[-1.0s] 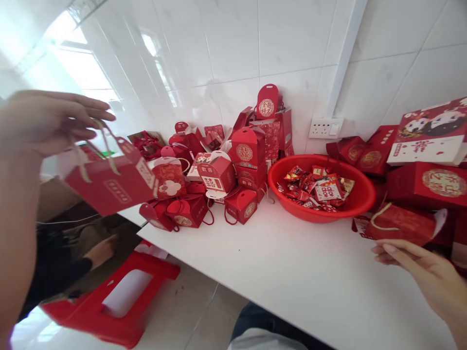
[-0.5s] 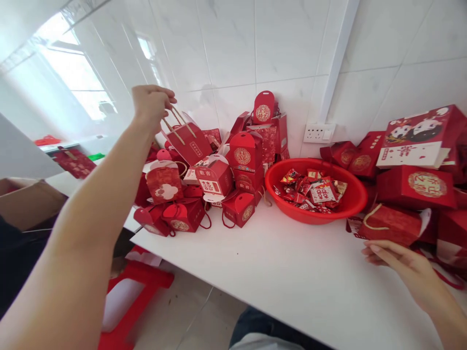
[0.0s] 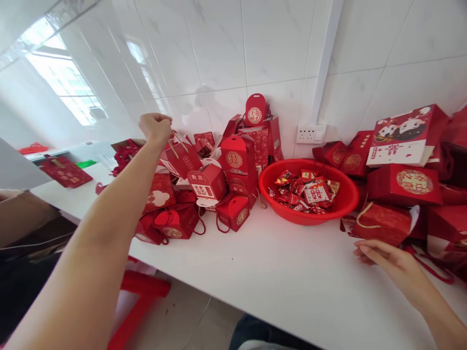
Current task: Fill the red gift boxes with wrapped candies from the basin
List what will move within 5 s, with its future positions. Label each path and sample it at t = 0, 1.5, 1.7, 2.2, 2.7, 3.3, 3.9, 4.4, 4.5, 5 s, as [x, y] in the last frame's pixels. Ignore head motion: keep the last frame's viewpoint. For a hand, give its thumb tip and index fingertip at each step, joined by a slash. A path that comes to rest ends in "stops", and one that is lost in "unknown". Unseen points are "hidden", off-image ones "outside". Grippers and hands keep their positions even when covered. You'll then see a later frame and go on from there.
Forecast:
red and white panda gift box: hidden hidden hidden outside outside [453, 287] [368, 258] [316, 247] [316, 246] [316, 242]
left hand: [165, 124]/[171, 118] [192, 144]/[186, 140] [198, 129]/[197, 126] [335, 185]/[346, 189] [409, 209]/[420, 196] [439, 271]/[463, 249] [350, 231]/[346, 236] [318, 223]/[339, 224] [318, 226]/[337, 221] [317, 226]/[339, 232]
right hand: [359, 245]/[354, 245] [359, 246]/[354, 247] [361, 244]/[354, 245] [378, 231]/[374, 231] [330, 254]/[323, 254] outside [420, 284]/[437, 271] [312, 252]/[325, 226] [314, 253]/[327, 223] [323, 252]/[314, 220]

